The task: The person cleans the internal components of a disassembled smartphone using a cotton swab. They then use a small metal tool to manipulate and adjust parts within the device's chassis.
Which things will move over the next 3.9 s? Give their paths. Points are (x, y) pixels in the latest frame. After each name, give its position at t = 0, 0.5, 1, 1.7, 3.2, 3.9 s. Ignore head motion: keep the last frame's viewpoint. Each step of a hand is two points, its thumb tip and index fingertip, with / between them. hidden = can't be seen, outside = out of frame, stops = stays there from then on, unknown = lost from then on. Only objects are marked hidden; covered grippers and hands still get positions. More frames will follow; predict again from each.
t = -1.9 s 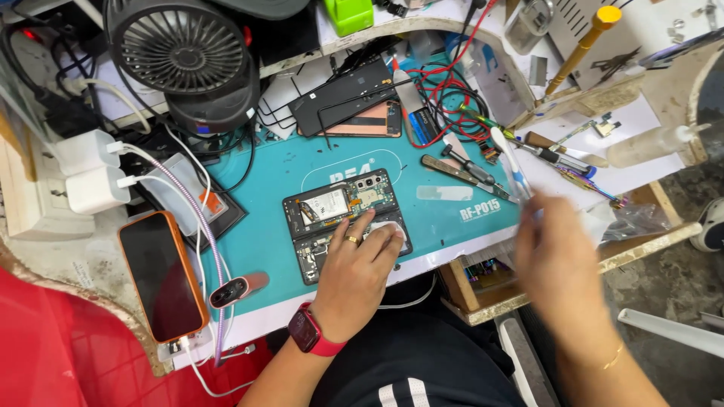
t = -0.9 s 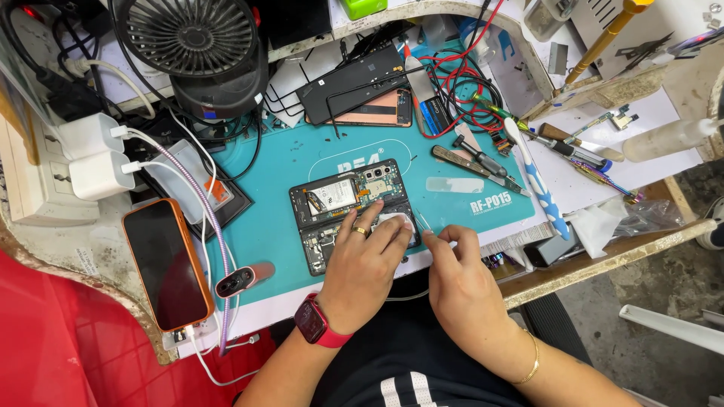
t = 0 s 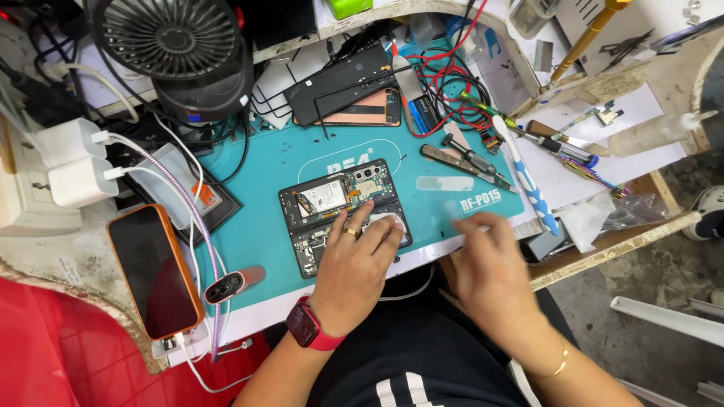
white and blue toothbrush: (524, 176) (520, 177) (449, 229) (461, 221) (550, 168) (536, 178)
white cleaning wipe: (387, 222) (385, 223) (385, 222) (385, 221) (357, 235) hidden
silver metal tweezers: (464, 224) (540, 171) (546, 177) (546, 177) hidden hidden
left hand: (377, 243)/(399, 229) (376, 243)/(397, 232) (378, 243)/(398, 233) (382, 243)/(399, 230) (341, 243)/(356, 228) (288, 348)/(280, 341)
right hand: (469, 247)/(455, 224) (531, 193)/(536, 189) (473, 246)/(455, 226) (483, 234)/(464, 217) (564, 185)/(561, 160) (545, 164)/(542, 130)

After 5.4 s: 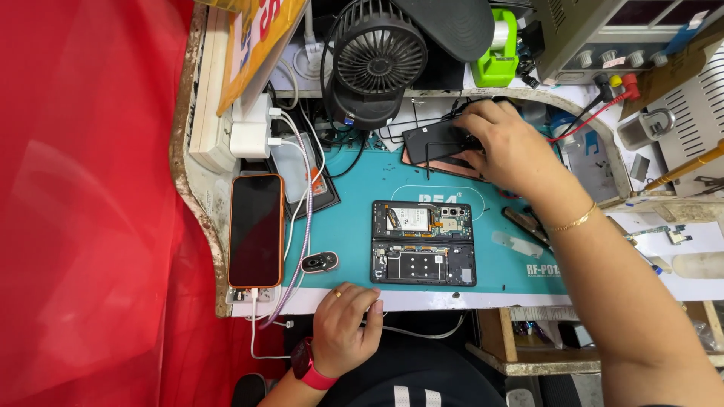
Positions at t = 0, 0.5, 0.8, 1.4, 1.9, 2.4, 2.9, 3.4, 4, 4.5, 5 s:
dark gray phone back cover: (448, 139) (455, 137) (455, 135) (454, 136) (451, 131) (466, 134) (447, 154) (445, 164) stops
small black phone speaker module: hidden hidden hidden hidden hidden hidden hidden hidden hidden (495, 109) (437, 238)
right hand: (469, 157)/(455, 125) (496, 152)/(493, 137) (502, 140)/(501, 135) (524, 154)/(524, 156) (484, 134)/(468, 121) (526, 131)/(505, 119) (472, 167)/(460, 148) (479, 125)/(485, 116) (486, 114)/(489, 110) (496, 114)/(495, 109) (448, 241)/(453, 237)

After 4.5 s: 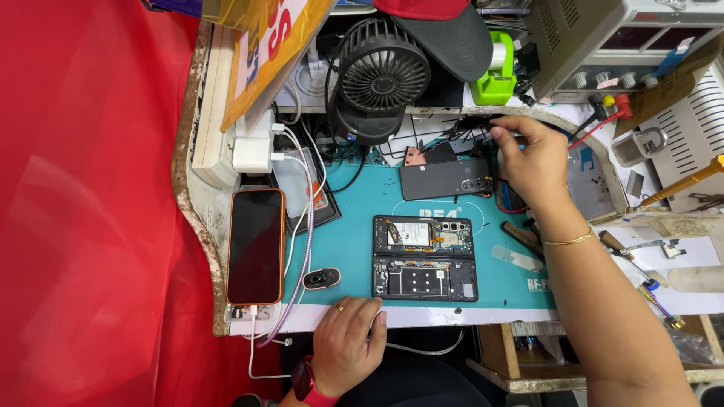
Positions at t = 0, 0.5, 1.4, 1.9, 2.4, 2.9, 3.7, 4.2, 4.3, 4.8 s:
small black phone speaker module: (494, 124) (441, 253) (403, 312) (394, 318) (393, 278) (384, 278) stops
left hand: (383, 314)/(380, 305) (377, 323)/(380, 313) (387, 304)/(381, 289) (385, 322)/(379, 307) (351, 317)/(357, 305) (356, 312)/(363, 305) (370, 308)/(378, 293) (376, 301)/(384, 284) (375, 300)/(383, 285) (369, 299)/(378, 284)
right hand: (496, 130)/(494, 124) (453, 256)/(457, 252) (412, 335)/(410, 308) (419, 316)/(407, 304) (393, 270)/(390, 269) (381, 271)/(378, 268) (415, 281)/(399, 279) (407, 299)/(407, 304) (415, 299)/(416, 305) (412, 299)/(409, 305)

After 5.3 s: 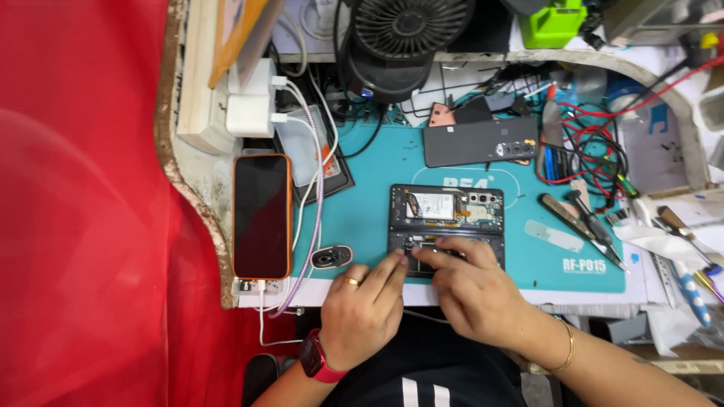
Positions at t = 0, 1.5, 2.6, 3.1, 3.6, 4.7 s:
black precision screwdriver: (593, 223) (505, 139) (474, 229) (464, 260) (461, 259) (438, 251)
left hand: (397, 284)/(407, 261) (407, 287)/(404, 268) (401, 274)/(390, 247) (405, 264)/(400, 254) (401, 265)/(400, 260) (387, 274)/(388, 267)
right hand: (444, 281)/(439, 286) (485, 159)/(542, 97) (466, 239)/(487, 213) (454, 268)/(479, 257) (453, 269)/(477, 255) (440, 258)/(448, 236)

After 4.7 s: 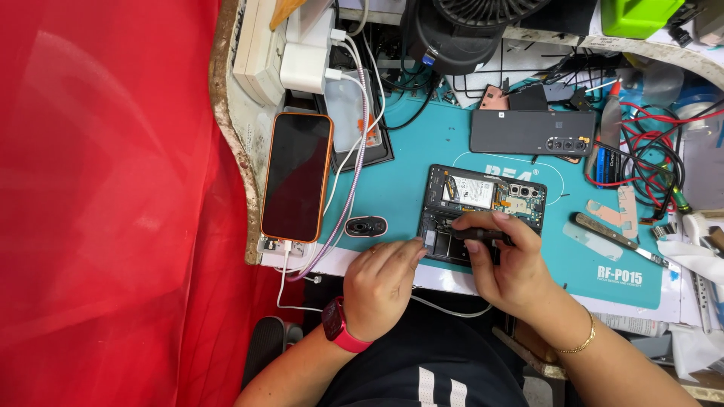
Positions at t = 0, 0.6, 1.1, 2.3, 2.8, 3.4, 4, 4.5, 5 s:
black precision screwdriver: (476, 234) (458, 226) (453, 225) (453, 222) (375, 226) (584, 341) (529, 227) (516, 232) (516, 232)
left hand: (419, 250)/(421, 244) (416, 252)/(417, 245) (415, 251)/(418, 245) (416, 254)/(417, 248) (402, 259)/(397, 278) (448, 248)/(449, 238) (450, 240)/(451, 233) (449, 237)/(449, 229) (448, 234)/(450, 228)
right hand: (477, 241)/(496, 217) (438, 237)/(466, 213) (450, 238)/(449, 217) (435, 231)/(448, 214) (368, 244)/(369, 216) (599, 360)/(609, 361) (523, 237)/(545, 217) (515, 239)/(531, 230) (515, 236)/(530, 223)

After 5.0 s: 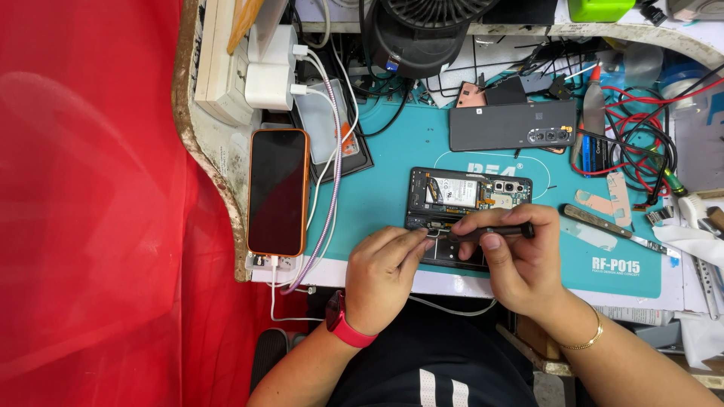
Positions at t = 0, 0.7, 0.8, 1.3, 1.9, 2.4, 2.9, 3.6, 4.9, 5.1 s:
black precision screwdriver: (493, 232) (450, 257) (450, 257) (413, 254) hidden hidden (444, 235) (443, 238) hidden hidden
left hand: (427, 239)/(429, 232) (401, 240)/(401, 238) (399, 239)/(401, 238) (395, 236)/(397, 235) (399, 237)/(397, 236) (400, 238)/(396, 237) (401, 237)/(397, 240) (401, 238)/(397, 237) (386, 230)/(383, 227) (385, 230)/(382, 228)
right hand: (492, 236)/(506, 222) (444, 257)/(447, 239) (437, 260)/(442, 241) (412, 258)/(399, 244) (402, 274)/(411, 245) (405, 263)/(410, 257) (436, 245)/(459, 230) (435, 246)/(456, 231) (423, 257)/(410, 245) (398, 265)/(415, 238)

